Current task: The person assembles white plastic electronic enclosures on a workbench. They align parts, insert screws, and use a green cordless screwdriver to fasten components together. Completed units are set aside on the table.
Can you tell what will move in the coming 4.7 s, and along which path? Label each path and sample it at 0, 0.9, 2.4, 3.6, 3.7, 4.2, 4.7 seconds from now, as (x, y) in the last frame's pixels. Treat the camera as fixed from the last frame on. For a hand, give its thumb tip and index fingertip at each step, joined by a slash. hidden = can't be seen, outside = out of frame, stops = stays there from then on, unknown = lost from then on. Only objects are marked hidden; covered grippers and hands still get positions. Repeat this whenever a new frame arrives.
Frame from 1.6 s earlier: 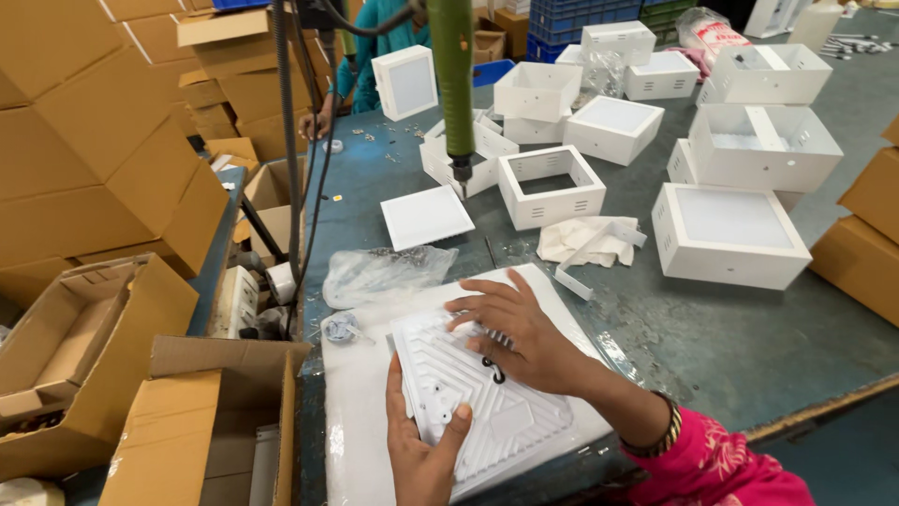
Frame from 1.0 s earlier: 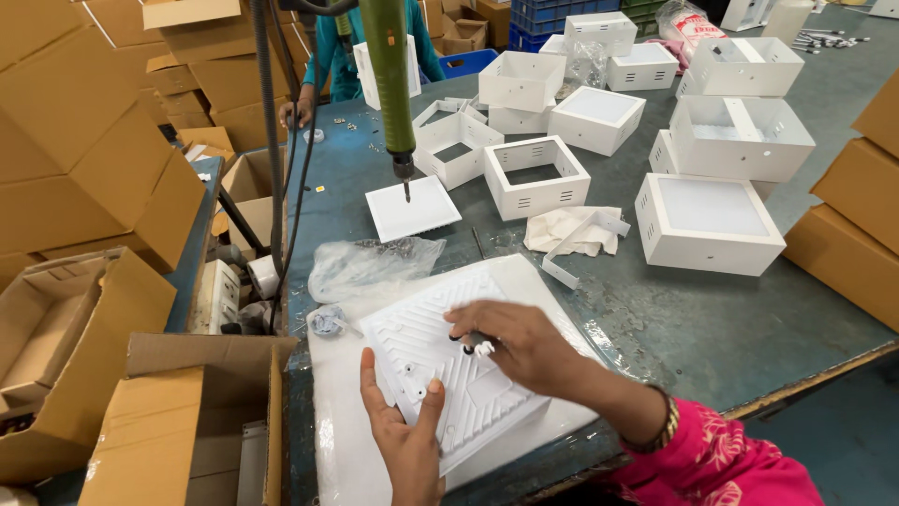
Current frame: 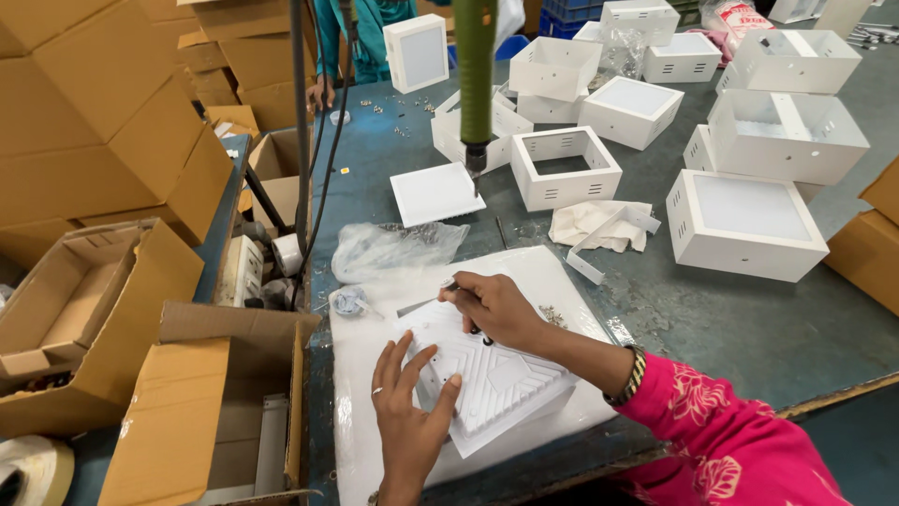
white ribbed square light panel: (485, 363) (492, 365) (462, 365) (473, 368) (473, 363) (469, 354) (484, 365)
left hand: (456, 381)/(434, 353) (446, 367)/(429, 348) (436, 375)/(406, 333) (463, 339)/(465, 298) (460, 345)/(461, 307) (456, 339)/(441, 330) (466, 370)/(461, 339)
right hand: (448, 294)/(447, 302) (457, 297)/(453, 305) (444, 306)/(443, 313) (492, 378)/(474, 338) (491, 377)/(471, 336) (479, 361)/(461, 326) (671, 256)/(664, 245)

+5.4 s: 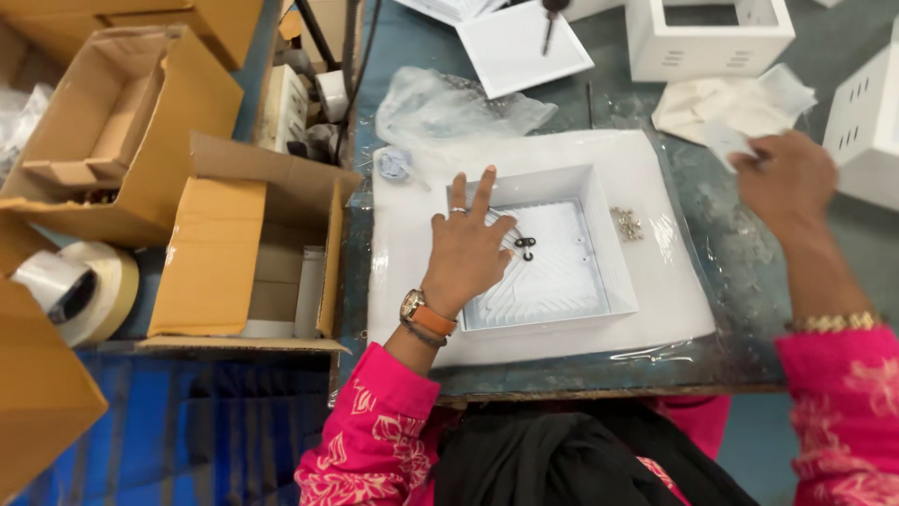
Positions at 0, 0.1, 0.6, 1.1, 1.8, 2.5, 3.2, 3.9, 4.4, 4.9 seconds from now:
white mounting bracket strip: (756, 110) (781, 105) (591, 205) (558, 218) (551, 240) (539, 250) (538, 244) (541, 242) stops
left hand: (508, 256)/(511, 222) (509, 251)/(508, 211) (518, 125)/(517, 153) (531, 140)/(512, 180) (540, 161)/(511, 185) (534, 175)/(516, 179) (534, 172)/(515, 177) (535, 176)/(517, 181) (541, 174)/(519, 172) (542, 172)/(520, 177)
right hand: (734, 160)/(751, 155) (762, 167)/(777, 165) (602, 322)/(606, 300) (558, 316)/(587, 271) (569, 326)/(563, 295) (561, 328)/(555, 320) (564, 310)/(556, 291) (557, 314)/(546, 288) (563, 308)/(553, 287) (567, 315)/(566, 298)

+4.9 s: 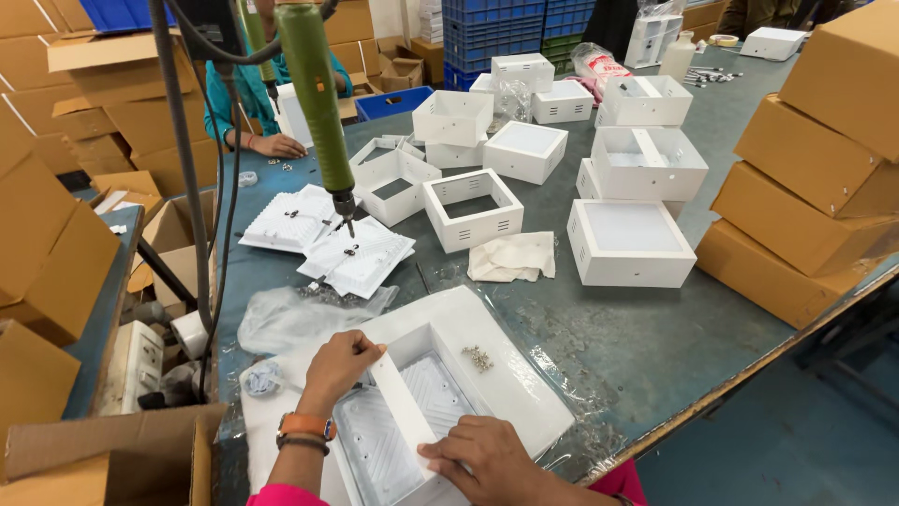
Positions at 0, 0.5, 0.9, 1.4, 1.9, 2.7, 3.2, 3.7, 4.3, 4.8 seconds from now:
white ribbed square light panel: (386, 429) (386, 429) (386, 429) (386, 429) (386, 429) (386, 429) (386, 429) (386, 429) (341, 406) hidden
white square enclosure housing: (410, 419) (410, 417) (408, 418) (405, 419) (403, 418) (406, 420) (402, 421) (400, 422) (373, 405) (388, 386)
white mounting bracket strip: (403, 405) (403, 407) (401, 407) (398, 409) (397, 407) (401, 410) (403, 407) (400, 413) (361, 376) (366, 355)
left hand: (384, 348)/(370, 358) (383, 350)/(369, 362) (382, 350)/(369, 362) (380, 349)/(367, 361) (379, 349)/(366, 360) (380, 351)/(368, 362) (387, 347)/(375, 354) outside/(435, 478) (399, 461)/(387, 395) (407, 425)/(387, 360)
right hand: (431, 468)/(425, 452) (440, 485)/(427, 461) (443, 482)/(422, 463) (447, 478)/(414, 468) (443, 477)/(417, 469) (450, 473)/(421, 472) (450, 475)/(429, 466) (446, 475)/(439, 458) (410, 412)/(376, 359) (412, 376)/(375, 326)

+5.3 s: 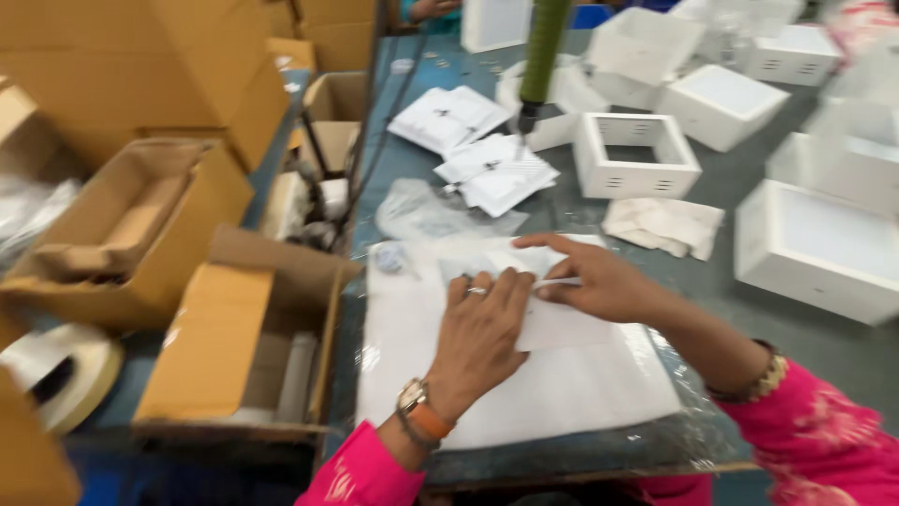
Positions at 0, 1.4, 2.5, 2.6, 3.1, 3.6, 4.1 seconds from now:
white square enclosure housing: (531, 299) (523, 260) (513, 255) (514, 254) (531, 248) stops
green electric screwdriver: (544, 56) (544, 56) (544, 56) (544, 56) (544, 56) (615, 57) (624, 139)
left hand: (523, 349)/(528, 274) (521, 292)/(520, 228) (525, 282)/(523, 219) (527, 282)/(524, 216) (523, 284)/(519, 216) stops
right hand: (539, 296)/(518, 242) (604, 287)/(603, 281) (547, 243)/(539, 236) (548, 240)/(539, 235) (607, 4)/outside outside/(622, 34) (796, 148)/(654, 82)

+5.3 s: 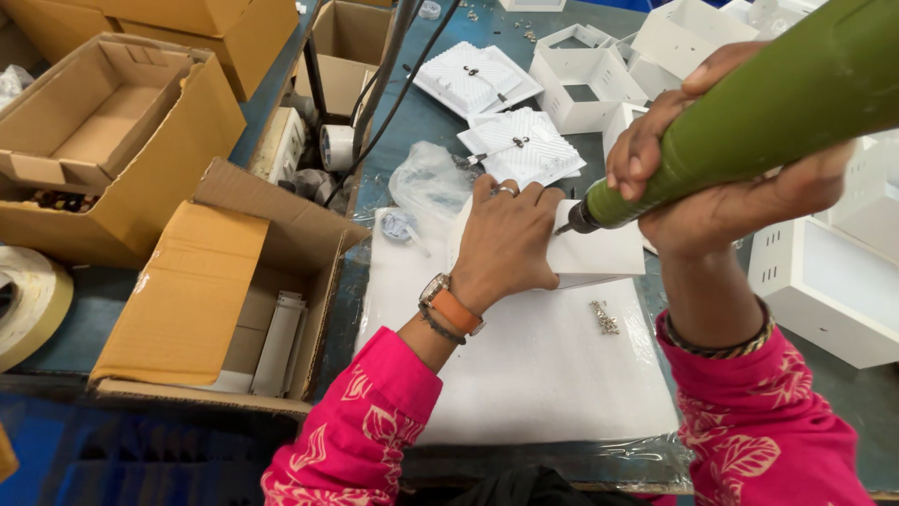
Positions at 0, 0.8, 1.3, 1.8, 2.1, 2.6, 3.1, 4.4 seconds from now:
white square enclosure housing: (559, 242) (563, 280) (586, 314) (571, 353) (569, 329) (562, 324) (559, 329) (578, 299)
white mounting bracket strip: hidden hidden hidden (596, 288) (569, 286) hidden hidden hidden
green electric screwdriver: (751, 119) (776, 74) (712, 82) stops
small silver screw: (553, 233) (553, 233) (514, 319) hidden hidden hidden hidden hidden
left hand: (546, 271)/(553, 208) (538, 319)/(558, 247) (568, 381)/(558, 280) (529, 392)/(476, 257) (551, 428)/(541, 310) (555, 380)/(557, 285) (551, 377)/(561, 292) (562, 344)/(559, 263)
right hand: (854, 150)/(677, 112) (767, 57)/(759, 22) (660, 313)/(667, 265) (635, 353)/(682, 284) (595, 349)/(620, 288) (567, 362)/(595, 285) (560, 382)/(597, 291) (620, 345)/(619, 338)

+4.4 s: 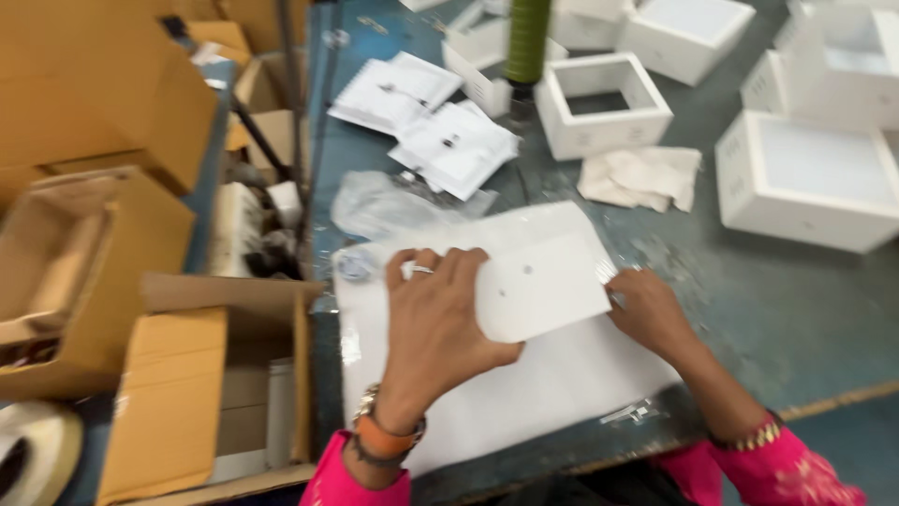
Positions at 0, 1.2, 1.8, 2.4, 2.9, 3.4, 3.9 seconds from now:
white square enclosure housing: (513, 288) (496, 292) (496, 281) (504, 279) stops
green electric screwdriver: (528, 45) (528, 45) (528, 45) (528, 45) outside (659, 138) (610, 131)
left hand: (514, 338)/(482, 260) (515, 344)/(478, 272) (513, 339)/(483, 258) (503, 333)/(475, 254) (510, 332)/(481, 249) (511, 325)/(472, 246) (509, 325)/(472, 243)
right hand: (609, 300)/(606, 293) (525, 282)/(511, 279) (537, 289)/(495, 275) (573, 8)/outside outside outside/(652, 40) (798, 108)/(605, 73)

